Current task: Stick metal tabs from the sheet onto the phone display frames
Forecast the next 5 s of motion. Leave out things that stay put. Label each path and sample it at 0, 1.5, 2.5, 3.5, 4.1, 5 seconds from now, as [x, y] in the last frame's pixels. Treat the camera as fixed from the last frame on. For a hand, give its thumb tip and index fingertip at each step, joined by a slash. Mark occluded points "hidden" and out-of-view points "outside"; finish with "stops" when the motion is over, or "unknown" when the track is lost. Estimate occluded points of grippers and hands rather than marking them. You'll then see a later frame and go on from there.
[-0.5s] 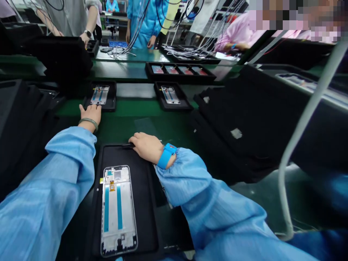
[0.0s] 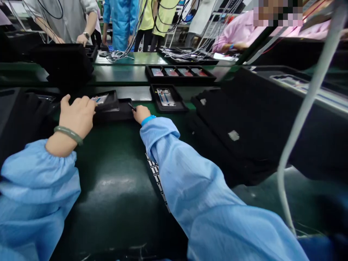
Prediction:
black tweezers: [132, 107] [174, 142] [125, 146] [118, 153] [119, 153] [114, 143]
black tray with phone display frame: [113, 113] [89, 109] stops
black tray with phone display frame: [101, 102] [115, 196] stops
small metal tab: hidden [152, 150] [105, 154] [102, 162] stops
left hand: [93, 111]/[95, 106] [149, 175]/[152, 164] [101, 186]/[101, 169] [98, 187]/[98, 174] [98, 187]/[99, 172] [101, 182]/[103, 165]
right hand: [132, 111]/[135, 113] [161, 141]/[163, 142] [111, 148]/[113, 144] [104, 157]/[104, 152] [104, 157]/[105, 153] [101, 149]/[104, 145]

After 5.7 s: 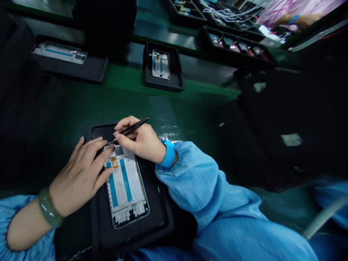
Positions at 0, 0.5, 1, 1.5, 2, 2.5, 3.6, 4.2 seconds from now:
black tweezers: [130, 130] [127, 134] [129, 131] [135, 125] [129, 130] [127, 130] [118, 137] [129, 120]
black tray with phone display frame: [163, 67] [163, 67] [163, 67] [163, 67] [163, 67] [163, 67] [163, 67] [145, 58]
left hand: [110, 167]/[113, 148] [110, 167]/[114, 148] [110, 167]/[113, 148] [110, 167]/[113, 148] [109, 167]/[113, 148] [110, 167]/[113, 148] [107, 163]/[112, 151] [131, 91]/[131, 77]
right hand: [116, 135]/[116, 131] [115, 137]/[114, 134] [116, 136]/[114, 131] [117, 132]/[119, 128] [115, 136]/[116, 132] [113, 137]/[114, 133] [110, 141]/[108, 140] [137, 125]/[132, 119]

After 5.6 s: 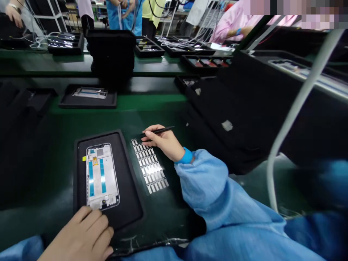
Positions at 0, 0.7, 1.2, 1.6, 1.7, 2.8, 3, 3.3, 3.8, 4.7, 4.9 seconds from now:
black tweezers: [157, 131] [151, 133] [149, 133] [149, 132] [149, 132] [111, 131] [107, 135] stops
small metal tab: hidden hidden [135, 143] [135, 143] [135, 143] [94, 146] [95, 151] stops
left hand: [112, 234]/[115, 228] [138, 161]/[138, 150] [138, 160]/[137, 151] [139, 161]/[137, 152] [139, 161]/[137, 152] [97, 177]/[95, 160] [95, 175]/[94, 160] [95, 174]/[94, 159] [94, 174]/[94, 160] [93, 171]/[97, 155] [95, 171]/[98, 155]
right hand: [146, 131]/[147, 131] [139, 133]/[142, 135] [138, 133]/[141, 135] [137, 133]/[141, 134] [139, 133]/[141, 133] [95, 134]/[100, 134] [91, 140]/[98, 140] [92, 142]/[98, 140] [95, 142]/[98, 141] [94, 143]/[98, 141] [93, 141]/[99, 140]

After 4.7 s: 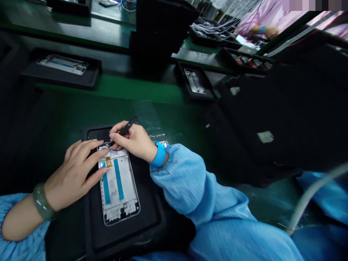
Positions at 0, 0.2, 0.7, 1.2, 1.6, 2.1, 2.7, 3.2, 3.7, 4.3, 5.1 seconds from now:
black tweezers: [124, 130] [124, 130] [123, 127] [120, 132] [117, 134] [108, 143] [118, 132] [116, 133] [119, 131] [127, 125] [143, 90]
black tray with phone display frame: [123, 188] [123, 188] [123, 188] [123, 188] [123, 188] [123, 188] [123, 188] [123, 188] [123, 188] [123, 188] [102, 119]
left hand: [103, 169]/[109, 150] [105, 168]/[109, 150] [107, 168]/[107, 149] [108, 169]/[108, 149] [108, 169]/[107, 149] [106, 168]/[107, 150] [108, 169]/[108, 150] [107, 169]/[108, 150] [106, 169]/[107, 150] [106, 168]/[108, 151] [96, 154]/[98, 132]
right hand: [108, 136]/[111, 133] [107, 134]/[112, 132] [108, 132]/[110, 127] [107, 138]/[107, 134] [106, 138]/[105, 135] [104, 144]/[99, 143] [106, 137]/[106, 134] [104, 139]/[104, 137] [107, 136]/[107, 133] [110, 132]/[112, 130] [137, 92]/[140, 94]

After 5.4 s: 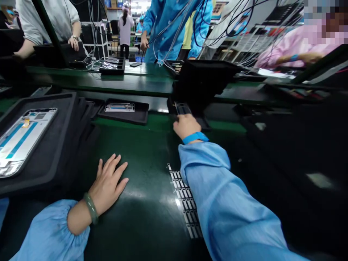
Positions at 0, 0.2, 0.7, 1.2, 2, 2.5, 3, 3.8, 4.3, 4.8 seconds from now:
black tweezers: [182, 127] [189, 127] [173, 142] [181, 154] [197, 175] [199, 171] [195, 173] [202, 171] [214, 177] [210, 176]
black tray with phone display frame: [186, 112] [185, 114] [171, 125] [148, 214] stops
clear sheet of metal tabs: [184, 199] [184, 199] [184, 199] [184, 199] [184, 199] [184, 199] [184, 199] [206, 228] [200, 226] [200, 228]
left hand: [125, 177]/[127, 164] [126, 179]/[128, 166] [123, 175]/[126, 163] [126, 179]/[123, 156] unknown
right hand: [175, 122]/[177, 119] [188, 130]/[187, 124] [177, 143]/[170, 137] [185, 210]/[182, 218] [187, 181]/[185, 190] [185, 171]/[189, 171] [182, 171]/[186, 173] [193, 165]/[195, 169] [199, 174]/[203, 175] [195, 173]/[198, 174]

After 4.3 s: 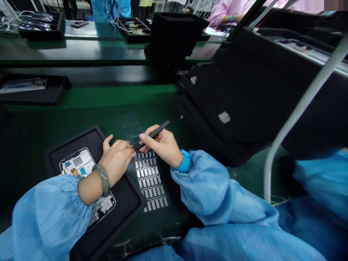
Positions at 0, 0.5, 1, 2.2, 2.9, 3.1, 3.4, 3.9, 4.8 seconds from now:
black tweezers: [152, 135] [150, 135] [159, 128] [81, 136] [82, 135] [82, 136] [79, 137] [81, 132] [74, 146]
clear sheet of metal tabs: [149, 178] [149, 179] [151, 179] [148, 200] [148, 200] [148, 200] [148, 200] [148, 200] hidden
small metal tab: hidden hidden [137, 142] [60, 156] [63, 155] [64, 155] [63, 156] stops
left hand: [133, 152]/[135, 153] [135, 153]/[135, 155] [135, 154]/[136, 139] [74, 180]/[69, 169] [74, 181]/[70, 169] [73, 181]/[72, 164] [72, 178]/[75, 160] [73, 178]/[75, 159] [73, 178]/[73, 159]
right hand: [138, 135]/[145, 136] [137, 136]/[144, 136] [146, 126]/[149, 126] [62, 145]/[72, 139] [67, 145]/[72, 140] [67, 146]/[72, 141] [64, 148]/[69, 140] [65, 141]/[70, 136] [64, 150]/[60, 149]

